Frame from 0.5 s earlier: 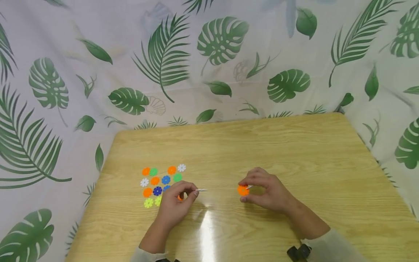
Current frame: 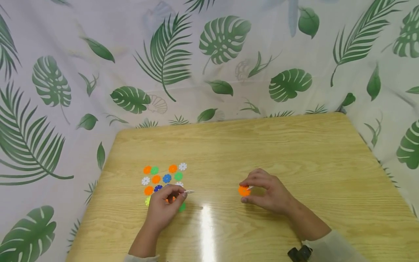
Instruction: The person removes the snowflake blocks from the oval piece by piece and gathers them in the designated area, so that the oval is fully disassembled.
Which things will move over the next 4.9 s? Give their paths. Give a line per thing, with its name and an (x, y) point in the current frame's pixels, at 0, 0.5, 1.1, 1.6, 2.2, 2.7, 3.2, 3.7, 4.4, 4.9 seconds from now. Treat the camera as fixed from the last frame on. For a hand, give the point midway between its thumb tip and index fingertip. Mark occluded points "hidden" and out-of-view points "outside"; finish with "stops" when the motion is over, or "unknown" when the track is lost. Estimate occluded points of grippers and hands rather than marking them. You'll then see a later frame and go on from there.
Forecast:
white snowflake block: (189, 191) (180, 193) (173, 201) (169, 208) stops
orange snowflake block: (244, 191) (245, 191) (244, 191) (243, 191) (243, 191) (242, 191) (242, 192) (240, 194) (236, 197) (233, 197)
white snowflake block: (251, 187) (251, 186) (250, 187) (249, 188) (249, 188) (248, 188) (248, 189) (245, 191) (244, 195) (240, 196)
left hand: (195, 189) (186, 190) (179, 195) (176, 200) (177, 199) (177, 198) (179, 197) (203, 195) (234, 193) (234, 192)
right hand: (245, 189) (246, 188) (245, 189) (245, 189) (245, 189) (244, 190) (244, 190) (242, 192) (237, 195) (237, 194)

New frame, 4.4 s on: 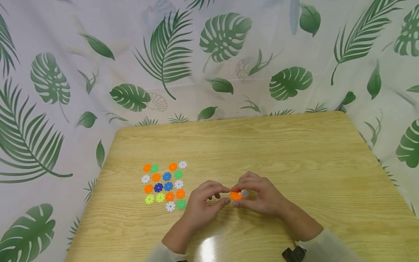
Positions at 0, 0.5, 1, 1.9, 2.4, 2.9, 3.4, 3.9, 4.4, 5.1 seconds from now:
orange snowflake block: (236, 195) (233, 195) (228, 193) (206, 187) (184, 191) (159, 196) (150, 202) (148, 207) stops
white snowflake block: (244, 194) (240, 194) (235, 195) (252, 186) (245, 188) (231, 188) (203, 194) (172, 202) (160, 206) (156, 208)
left hand: (234, 191) (235, 190) (231, 188) (211, 184) (191, 188) (167, 191) (158, 196) (156, 199) stops
right hand: (237, 193) (237, 193) (238, 192) (253, 185) (247, 185) (233, 185) (207, 191) (180, 198) (170, 201) (172, 203)

